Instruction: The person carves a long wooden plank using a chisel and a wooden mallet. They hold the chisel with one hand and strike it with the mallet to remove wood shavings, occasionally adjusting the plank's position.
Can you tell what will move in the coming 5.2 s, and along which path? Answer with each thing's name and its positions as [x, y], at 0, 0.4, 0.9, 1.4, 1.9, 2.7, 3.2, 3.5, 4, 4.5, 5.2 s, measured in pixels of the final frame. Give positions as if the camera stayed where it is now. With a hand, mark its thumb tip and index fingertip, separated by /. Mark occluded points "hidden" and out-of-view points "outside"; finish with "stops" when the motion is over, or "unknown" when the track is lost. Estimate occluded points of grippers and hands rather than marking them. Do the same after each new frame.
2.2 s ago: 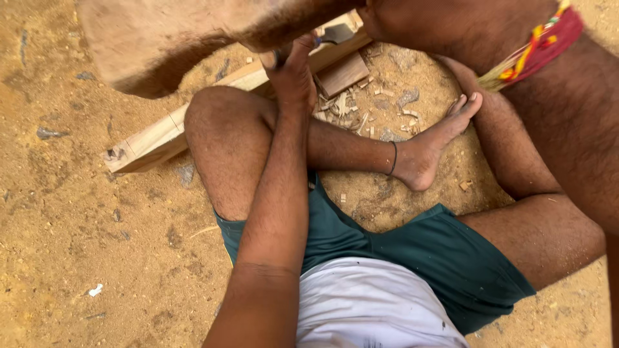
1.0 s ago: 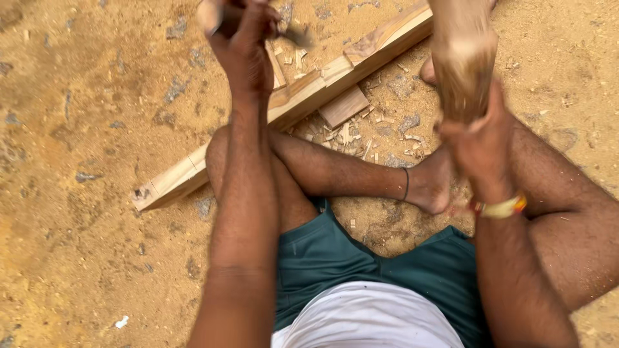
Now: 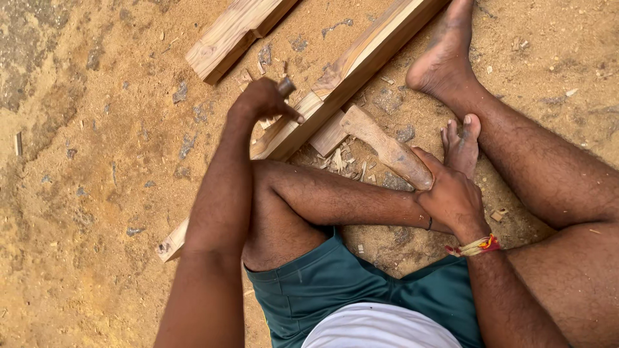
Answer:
wooden mallet: [391, 152] [391, 151] [390, 161] [399, 156] [399, 150] [535, 90] [475, 2] outside hidden hidden hidden
wood-handled chisel: [271, 96] [259, 100] [275, 42] [317, 19] [316, 27] [332, 15] [343, 11] [328, 14] [342, 18] [344, 15] [351, 6]
left hand: [299, 118]/[281, 104] [301, 109]/[293, 83] [291, 46]/[282, 20] [350, 19]/outside [356, 9]/outside [370, 3]/outside [378, 0]/outside [365, 12]/outside [377, 14]/outside [380, 15]/outside [387, 3]/outside
right hand: [425, 196]/[417, 150] [423, 197]/[416, 148] [417, 205]/[414, 160] [419, 200]/[412, 152] [411, 192]/[419, 145] [379, 52]/outside [405, 38]/outside [423, 28]/outside [389, 57]/outside [416, 14]/outside [401, 24]/outside

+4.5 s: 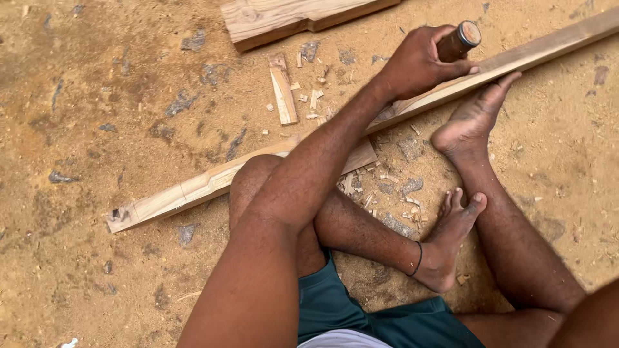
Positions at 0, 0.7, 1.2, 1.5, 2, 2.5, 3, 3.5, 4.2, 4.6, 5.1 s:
wooden mallet: hidden hidden outside outside outside outside outside hidden hidden hidden [611, 33]
wood-handled chisel: [438, 60] [446, 56] [450, 57] [444, 47] [441, 41] [449, 50] [434, 46] [447, 51] [452, 45] [450, 50] [444, 49]
left hand: [476, 74]/[468, 49] [483, 69]/[468, 57] [482, 75]/[473, 56] [497, 58]/[495, 31] [488, 45]/[469, 37] [492, 57]/[474, 50] [485, 43]/[470, 5] [483, 58]/[467, 47] [482, 57]/[468, 43] [473, 65]/[464, 51] [476, 64]/[460, 49]
right hand: [495, 88]/[510, 62] [476, 89]/[517, 67] [593, 118]/[603, 116] [585, 134]/[600, 130] [557, 151]/[578, 142] [554, 150]/[592, 141] [570, 152]/[598, 140] [442, 97]/[515, 58] [503, 74]/[497, 50] [492, 94]/[548, 57] [548, 128]/[577, 117]

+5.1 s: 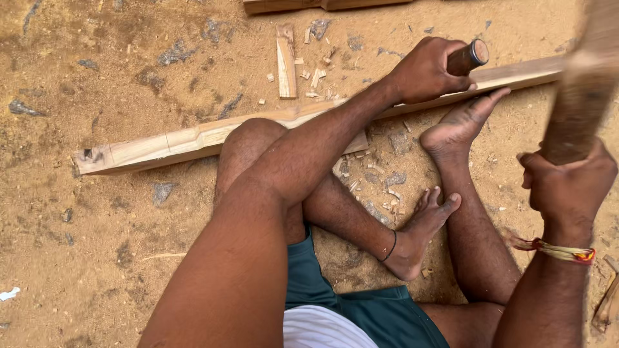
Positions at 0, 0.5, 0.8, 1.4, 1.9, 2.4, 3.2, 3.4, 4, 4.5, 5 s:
wooden mallet: [585, 82] [522, 99] [549, 99] [517, 78] [532, 95] [464, 238] [464, 280] [479, 295] [430, 219] [415, 212] [396, 214]
wood-handled chisel: [447, 71] [427, 52] [427, 49] [432, 62] [433, 59] [281, 93] [267, 131] [272, 136] [291, 118] [311, 106] [435, 10]
left hand: [473, 89]/[461, 74] [451, 76]/[442, 63] [475, 58]/[468, 13] [467, 80]/[465, 50] [463, 84]/[454, 67] [338, 122]/[343, 88] [302, 141]/[305, 128] [316, 135]/[308, 124] [330, 121]/[319, 113] [346, 109]/[344, 97] [450, 35]/outside
right hand: [525, 154]/[549, 149] [490, 177]/[511, 165] [495, 171]/[515, 163] [519, 159]/[553, 137] [500, 183]/[530, 168] [415, 270]/[419, 264] [412, 318]/[421, 305] [427, 347]/[432, 327] [397, 268]/[401, 259] [385, 258]/[386, 248] [372, 256]/[374, 249]

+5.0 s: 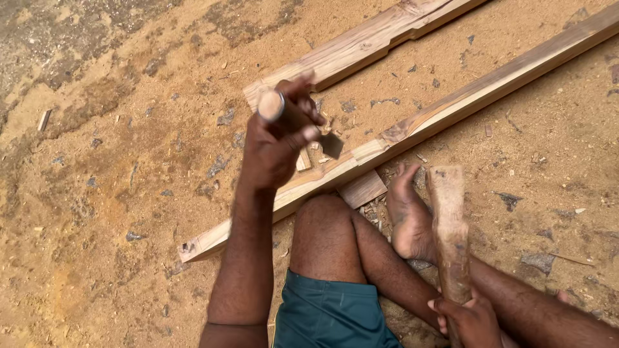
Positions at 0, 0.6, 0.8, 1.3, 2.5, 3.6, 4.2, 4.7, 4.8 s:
wooden mallet: [452, 246] [444, 246] [438, 248] [470, 215] [333, 111] hidden [393, 78] [428, 105] [432, 103]
wood-handled chisel: [298, 123] [315, 145] [320, 147] [320, 147] [325, 151] [331, 149] [339, 144] [327, 146] [330, 151]
left hand: [317, 135]/[306, 87] [331, 138]/[326, 127] [336, 137]/[333, 129] [331, 138]/[326, 133] [333, 135]/[326, 137] [348, 135]/[343, 136] [351, 123]/[346, 122] [333, 126]/[326, 130] [334, 133]/[327, 137]
right hand: [434, 301]/[439, 291] [440, 308]/[460, 284] [438, 308]/[450, 284] [466, 275]/[492, 250] [451, 164]/[424, 171] [454, 145]/[418, 160] [458, 152]/[482, 130] [470, 181]/[493, 150] [470, 179]/[493, 149]

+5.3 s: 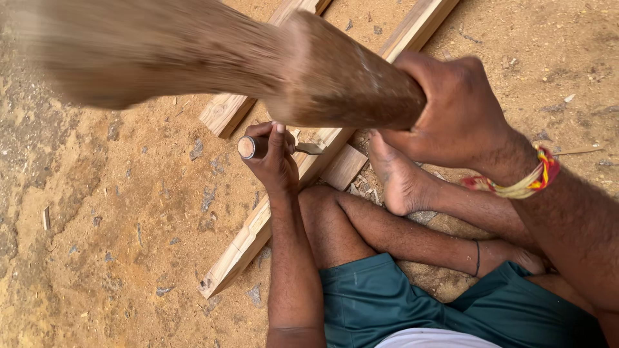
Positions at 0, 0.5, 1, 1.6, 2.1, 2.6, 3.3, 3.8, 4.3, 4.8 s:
wooden mallet: [280, 68] [276, 132] [140, 58] [207, 150] [256, 152] [285, 150] [287, 111] [253, 25] [194, 91] [201, 50]
wood-handled chisel: [278, 147] [290, 155] [277, 155] [291, 157] hidden hidden [272, 149] [274, 147] stops
left hand: [280, 128]/[276, 131] [275, 133]/[260, 132] [279, 142]/[272, 144] [286, 141]/[276, 140] [291, 140]/[278, 132] [294, 139]/[275, 132] [272, 132]/[258, 130] [279, 124]/[272, 126] [286, 129]/[276, 128] [283, 123]/[276, 124]
right hand: [371, 123]/[383, 85] [361, 111]/[345, 85] [290, 115]/[284, 65] [325, 119]/[318, 84] [348, 109]/[342, 92] [368, 124]/[355, 101] [377, 115]/[383, 94] [341, 84]/[353, 14] [336, 116]/[323, 70] [348, 80]/[363, 38]

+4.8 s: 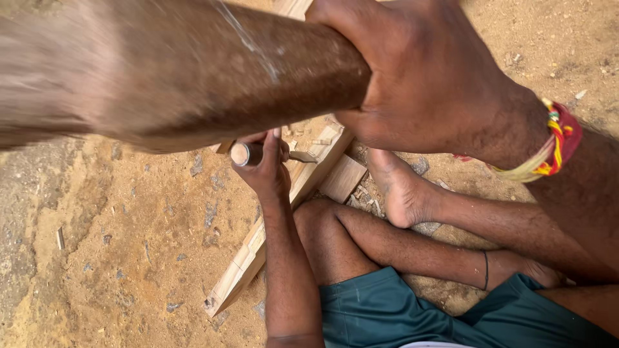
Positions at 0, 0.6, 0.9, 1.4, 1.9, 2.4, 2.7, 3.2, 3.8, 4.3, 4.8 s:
wooden mallet: [155, 77] [183, 52] [228, 111] [266, 134] [211, 84] [257, 133] [242, 154] [276, 154] [200, 122] [222, 148] [343, 104]
wood-handled chisel: [271, 155] [272, 149] [272, 155] [279, 164] [277, 161] [284, 168] [313, 164] [301, 167] [287, 171] [298, 165] [276, 156]
left hand: [275, 129]/[268, 130] [280, 125]/[273, 126] [276, 132]/[268, 136] [282, 141]/[264, 135] [276, 141]/[265, 144] [289, 146]/[279, 141] [289, 152]/[269, 144] [289, 158]/[270, 150] [284, 154]/[267, 148] [283, 155]/[271, 149] [259, 140]/[260, 143]
right hand: [322, 92]/[331, 47] [347, 100]/[333, 51] [353, 88]/[337, 60] [361, 95]/[351, 78] [356, 109]/[358, 65] [365, 111]/[358, 81] [351, 127]/[346, 105] [353, 117]/[338, 98] [340, 126]/[334, 82] [363, 123]/[353, 103] [438, 131]/[443, 108]

